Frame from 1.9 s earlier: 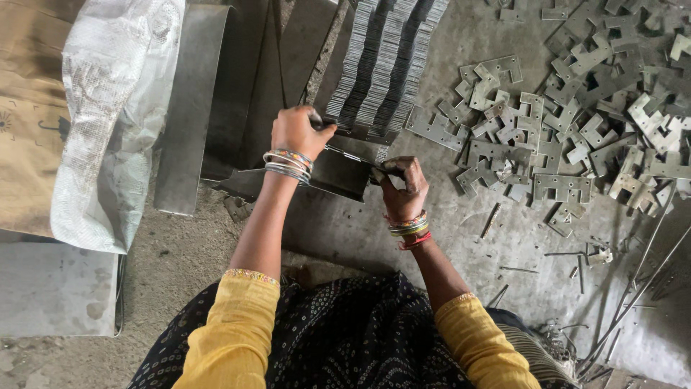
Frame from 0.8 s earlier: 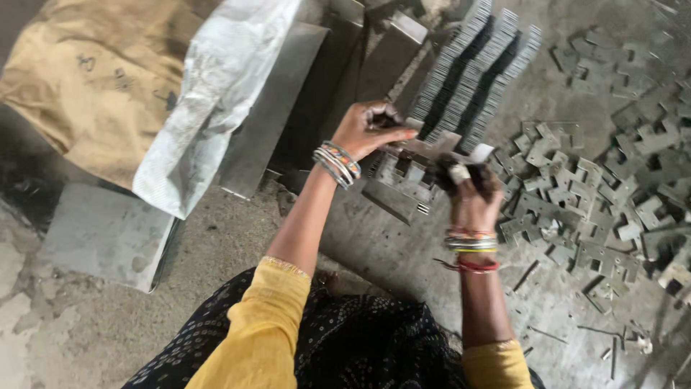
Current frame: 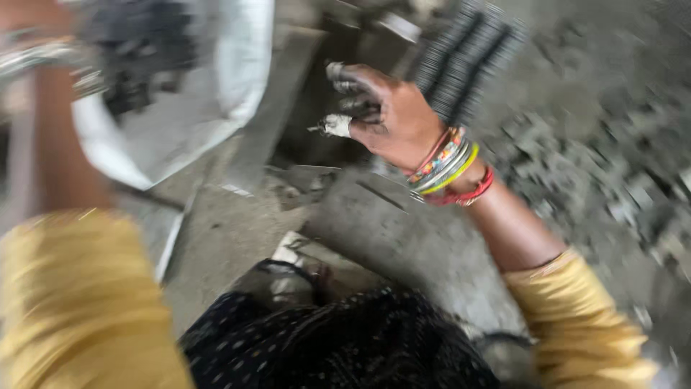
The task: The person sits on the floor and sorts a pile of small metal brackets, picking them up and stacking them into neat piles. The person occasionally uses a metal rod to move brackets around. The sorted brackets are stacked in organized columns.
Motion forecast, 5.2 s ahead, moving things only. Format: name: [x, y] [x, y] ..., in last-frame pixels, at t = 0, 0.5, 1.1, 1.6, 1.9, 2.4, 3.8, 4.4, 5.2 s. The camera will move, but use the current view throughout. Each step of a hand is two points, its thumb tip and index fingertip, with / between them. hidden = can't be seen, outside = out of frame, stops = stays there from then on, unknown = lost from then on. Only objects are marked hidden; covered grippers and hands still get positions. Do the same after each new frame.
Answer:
white and brown woven sack: [162, 86] [562, 185] stops
handful of notched metal brackets: hidden hidden hidden [486, 185] [493, 221] [496, 227] [499, 226] [487, 214] [489, 214]
right hand: [363, 124]/[357, 76] [643, 248]/[643, 231] [550, 245]/[554, 209] [563, 262]/[571, 251] [573, 246]/[600, 232] [568, 238]/[582, 222] [547, 239]/[554, 227] [562, 221]/[590, 209] [567, 230]/[553, 213]

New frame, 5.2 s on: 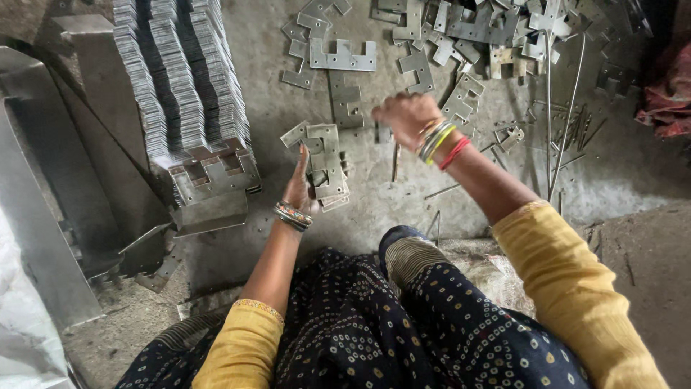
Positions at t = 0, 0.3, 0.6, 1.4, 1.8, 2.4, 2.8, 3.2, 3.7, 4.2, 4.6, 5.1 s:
handful of notched metal brackets: [324, 164] [340, 167] [349, 169] [356, 173] [351, 169] [276, 160] [277, 161] [308, 156] [330, 176] [330, 184] [339, 188] [314, 191]
E-shaped metal bracket: hidden [402, 130] [402, 130] [402, 130] [394, 132] [395, 121] [394, 148] [411, 194] [496, 158] [509, 131] [345, 188] hidden
E-shaped metal bracket: [342, 56] [342, 56] [342, 56] [342, 56] [342, 56] [342, 56] [342, 56] [342, 56] [342, 56] [342, 56] [342, 56] [310, 59]
left hand: [301, 147]/[336, 149] [310, 145]/[348, 144] [320, 147]/[359, 153] [329, 163]/[335, 156] [311, 153]/[333, 147] [247, 143]/[283, 133] [240, 146]/[276, 133] [274, 137]/[312, 129] [304, 149]/[335, 153] [300, 159]/[340, 161] [316, 157]/[348, 166] [296, 179]/[319, 181]
right hand: [396, 125]/[376, 118] [437, 114]/[420, 99] [468, 107]/[448, 99] [465, 106]/[476, 100] [408, 147]/[410, 128] [404, 145]/[401, 136] [415, 149]/[415, 147] [415, 198]/[417, 187] [514, 160]/[510, 153] [523, 136]/[527, 128] [398, 151]/[377, 144] [298, 57]/[277, 19]

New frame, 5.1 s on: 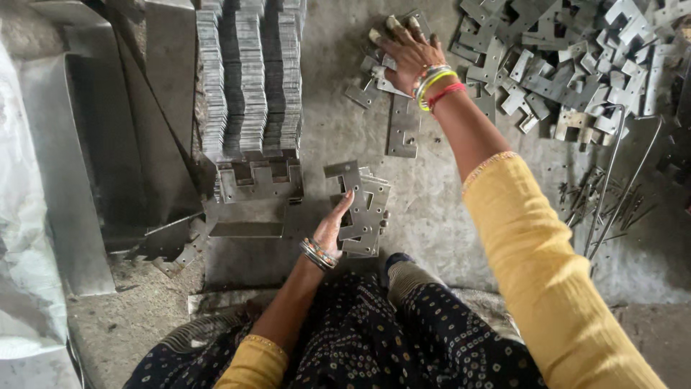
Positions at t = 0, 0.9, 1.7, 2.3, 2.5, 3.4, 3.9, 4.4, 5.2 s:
handful of notched metal brackets: [362, 211] [377, 218] [393, 210] [390, 219] [391, 215] [393, 210] [390, 211] [380, 204] [378, 215]
E-shaped metal bracket: [391, 78] [471, 166] hidden hidden hidden hidden hidden hidden hidden
E-shaped metal bracket: [404, 128] [437, 203] hidden hidden hidden hidden hidden hidden hidden
left hand: [349, 196]/[367, 201] [360, 197]/[383, 201] [403, 210]/[401, 201] [389, 211]/[405, 209] [374, 192]/[390, 196] [375, 185]/[379, 174] [374, 195]/[389, 196] [365, 190]/[391, 197] [368, 202]/[384, 201]
right hand: [383, 75]/[373, 34] [440, 200]/[448, 187] [433, 240]/[438, 225] [476, 205]/[468, 187] [465, 219]/[456, 203] [481, 186]/[466, 158] [462, 201]/[461, 178] [506, 95]/[538, 53] [498, 182]/[493, 155]

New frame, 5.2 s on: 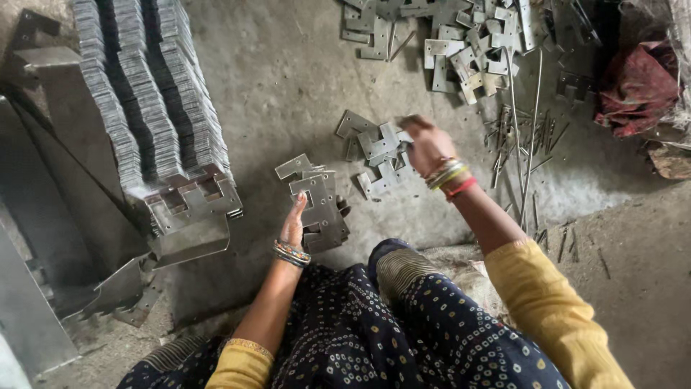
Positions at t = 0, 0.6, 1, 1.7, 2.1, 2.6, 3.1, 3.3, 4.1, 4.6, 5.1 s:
handful of notched metal brackets: [320, 205] [318, 204] [312, 203] [320, 199] [303, 200] [313, 195] [344, 200] [353, 197] [306, 191] [301, 182] [165, 220]
small bundle of notched metal brackets: [193, 203] [193, 203] [193, 203] [193, 203] [193, 203] [193, 203] [193, 203] [193, 203] [193, 203] [167, 194] hidden
E-shaped metal bracket: [356, 128] [356, 128] [356, 128] [356, 128] [354, 133] [318, 187] hidden hidden hidden hidden hidden
E-shaped metal bracket: hidden hidden [371, 154] [371, 156] [408, 206] stops
left hand: [305, 195]/[323, 191] [294, 190]/[311, 185] [280, 187]/[325, 186] [296, 188]/[302, 178] [304, 199]/[316, 196] [304, 197]/[309, 187] [325, 220]/[326, 197] [342, 202]/[332, 180] [144, 217]/[75, 196] [156, 211]/[117, 201] [136, 197]/[104, 183]
right hand: [409, 141]/[397, 118] [386, 175]/[373, 155] [389, 183]/[377, 168] [385, 165]/[381, 137] [386, 153]/[386, 129] [347, 183]/[340, 164] [338, 210]/[347, 165] [359, 207]/[362, 172] [320, 205]/[315, 172] [307, 191]/[305, 171] [199, 241]/[164, 197]

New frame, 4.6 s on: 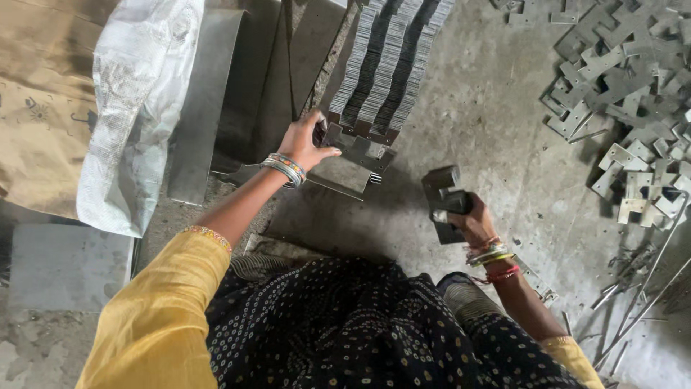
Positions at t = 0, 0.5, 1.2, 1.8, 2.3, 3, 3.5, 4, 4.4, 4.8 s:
white and brown woven sack: [97, 113] [97, 113] [97, 113] [97, 113] [97, 113] [71, 124] [84, 91] [188, 54] stops
long bent two-pronged metal rod: [642, 297] [642, 297] [642, 297] [642, 297] hidden hidden hidden [635, 277] [681, 245] [647, 214]
handful of notched metal brackets: [446, 203] [357, 165] [368, 142] hidden hidden hidden hidden hidden hidden hidden
long row of stacked metal brackets: [391, 65] [391, 65] [402, 56] [406, 64] [377, 50] stops
left hand: [339, 152]/[321, 128] [338, 134]/[326, 110] [325, 73]/[347, 67] outside unknown
right hand: [447, 213]/[453, 196] [363, 196]/[372, 148] [370, 147]/[444, 93] outside [473, 44]/[490, 22] [531, 165]/[543, 148] [418, 171]/[411, 146] [612, 318]/[633, 318] [674, 278]/[678, 276] [646, 221]/[646, 216]

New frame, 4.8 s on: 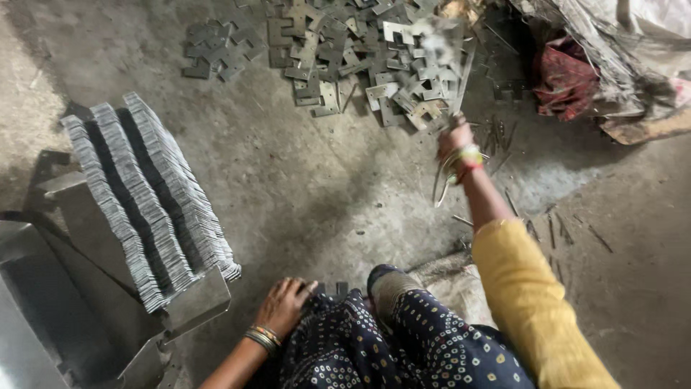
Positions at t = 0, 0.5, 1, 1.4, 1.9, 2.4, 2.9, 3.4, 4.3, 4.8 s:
long bent two-pronged metal rod: [458, 103] [427, 162] [504, 128] [432, 198] [536, 166] [471, 183] [393, 143] outside [352, 76] outside
E-shaped metal bracket: [337, 290] [339, 234] [325, 223] stops
left hand: [299, 302]/[311, 282] [330, 249]/[324, 224] [360, 294]/[355, 271] [383, 332]/[392, 313] [394, 329]/[391, 316] [357, 277]/[351, 254] [298, 228]/[262, 203] [300, 231]/[260, 205] stops
right hand: [446, 126]/[443, 122] [436, 230]/[443, 202] [488, 145]/[486, 151] [437, 255]/[444, 231] [522, 198]/[517, 195] [473, 262]/[480, 245] [414, 227]/[418, 201] [329, 34]/[332, 21] [369, 141]/[367, 118] [227, 4]/outside

